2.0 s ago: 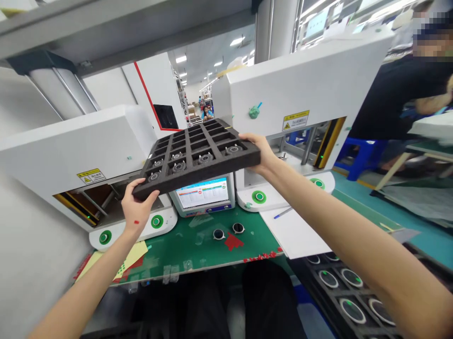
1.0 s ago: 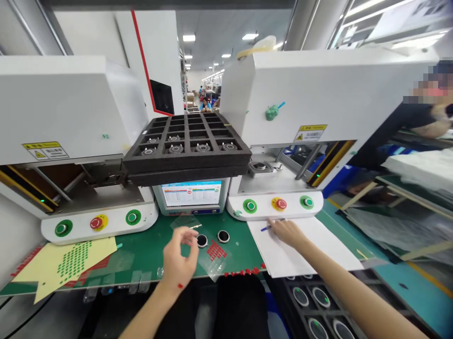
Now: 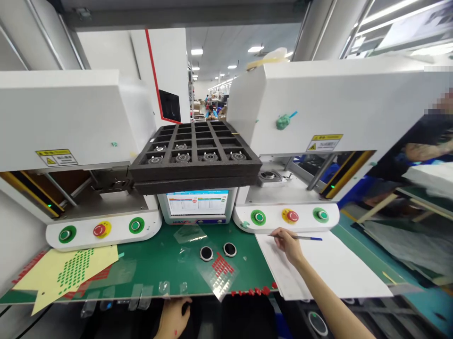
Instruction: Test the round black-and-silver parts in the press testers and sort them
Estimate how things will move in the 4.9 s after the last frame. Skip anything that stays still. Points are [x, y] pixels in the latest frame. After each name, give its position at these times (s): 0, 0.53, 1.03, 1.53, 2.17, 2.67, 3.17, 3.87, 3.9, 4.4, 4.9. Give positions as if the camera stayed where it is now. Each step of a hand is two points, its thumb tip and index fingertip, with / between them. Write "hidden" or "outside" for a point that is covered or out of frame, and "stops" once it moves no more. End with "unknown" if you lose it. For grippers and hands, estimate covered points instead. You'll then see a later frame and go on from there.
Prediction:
left hand: [182, 308]/[190, 303] [187, 300]/[187, 295] stops
right hand: [270, 226]/[268, 230] [276, 227]/[272, 230] [277, 227]/[273, 231] [277, 227]/[273, 231] [278, 227]/[273, 232] [277, 227]/[273, 232] [277, 227]/[274, 231] [271, 222]/[270, 223] stops

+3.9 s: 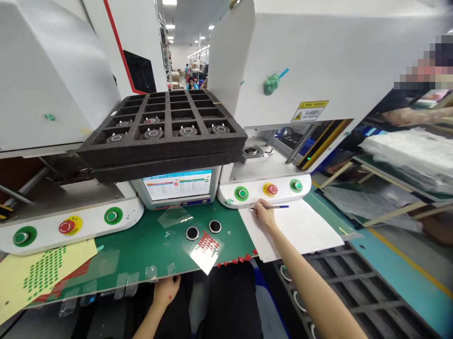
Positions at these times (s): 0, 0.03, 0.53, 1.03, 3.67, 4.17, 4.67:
blue ballpoint pen: [273, 207] [273, 207] [271, 206] [273, 204] [262, 215] stops
round black-and-silver watch case: [251, 151] [251, 151] [251, 151] [251, 151] [260, 186] [259, 210] [259, 238]
right hand: [252, 198]/[251, 199] [252, 198]/[252, 198] [251, 197]/[251, 198] [252, 196]/[252, 197] [261, 190]/[263, 186] [238, 233]/[235, 225] [219, 220]/[214, 218]

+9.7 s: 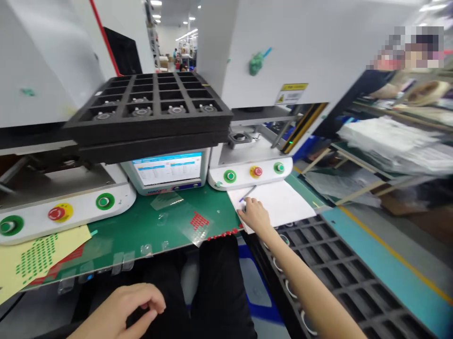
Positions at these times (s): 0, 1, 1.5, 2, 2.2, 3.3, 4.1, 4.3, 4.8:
round black-and-silver watch case: hidden [199, 300] [189, 324] [197, 334] outside [197, 328] [198, 314] [196, 307] [206, 292]
right hand: [237, 206]/[242, 203] [206, 318]/[208, 286] [207, 320]/[212, 318] [215, 328]/[216, 329] [217, 337]/outside [217, 323]/[223, 328] [218, 311]/outside [214, 315]/outside [227, 279]/[222, 280]

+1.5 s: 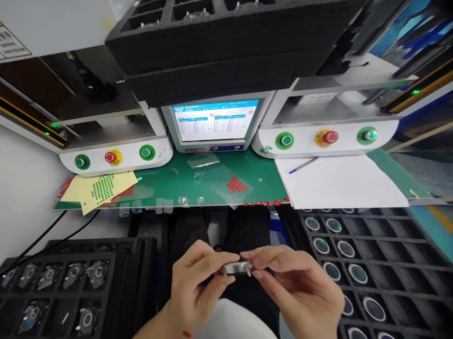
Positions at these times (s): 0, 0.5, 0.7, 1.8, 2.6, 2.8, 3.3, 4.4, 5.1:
round black-and-silver watch case: [237, 268] [245, 278] [248, 284] [243, 273] [244, 261] [241, 256] [248, 245] [244, 235] [220, 263]
left hand: [231, 272]/[239, 257] [230, 283]/[246, 268] [237, 288]/[249, 273] [238, 279]/[245, 263] [235, 265]/[244, 253] [225, 256]/[234, 244] [236, 245]/[247, 247] [248, 235]/[246, 235] [222, 268]/[226, 267]
right hand: [257, 270]/[270, 272] [262, 278]/[274, 283] [265, 286]/[271, 301] [262, 274]/[280, 284] [266, 265]/[283, 296] [260, 266]/[279, 298] [276, 239]/[266, 239] [269, 233]/[271, 230] [193, 182]/[192, 172]

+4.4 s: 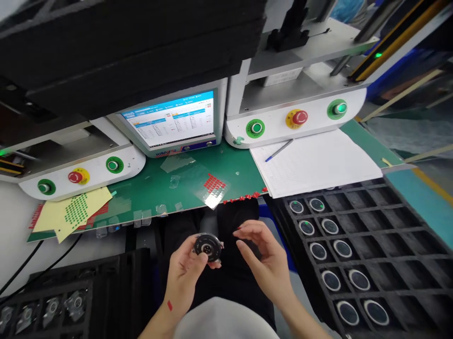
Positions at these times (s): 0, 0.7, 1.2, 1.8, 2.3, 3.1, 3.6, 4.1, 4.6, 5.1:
round black-and-silver watch case: [208, 249] [185, 285] [158, 264] [150, 254] [141, 249] [153, 262] [155, 262] [312, 224] [346, 186] [337, 196]
left hand: [210, 251]/[213, 246] [182, 294]/[193, 286] [158, 262]/[166, 259] [152, 247]/[164, 244] [140, 243]/[156, 243] [131, 260]/[159, 247] [145, 260]/[165, 241] [217, 248]/[218, 235] [222, 247]/[223, 246] [221, 247]/[222, 246]
right hand: [239, 238]/[239, 235] [167, 191]/[164, 181] [163, 185]/[164, 175] [160, 191]/[162, 183] [154, 209]/[145, 201] [160, 310]/[155, 323] [170, 265]/[185, 241] [319, 221]/[336, 223] [326, 183]/[335, 181] [321, 194]/[331, 188]

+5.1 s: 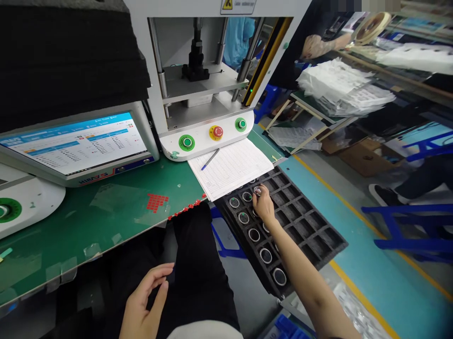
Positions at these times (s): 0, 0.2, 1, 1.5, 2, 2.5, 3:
round black-and-silver watch case: [247, 197] [247, 196] [231, 233] [186, 276] [252, 200] [249, 198] hidden
left hand: [166, 276]/[170, 273] [163, 277]/[169, 274] [183, 286]/[190, 288] [156, 316]/[182, 297] [162, 297]/[170, 291] [168, 294]/[176, 285] [166, 294]/[173, 289]
right hand: [249, 191]/[253, 186] [243, 194]/[248, 187] [234, 232]/[226, 210] [182, 291]/[180, 237] [251, 192]/[256, 189] [246, 190]/[252, 185] unknown

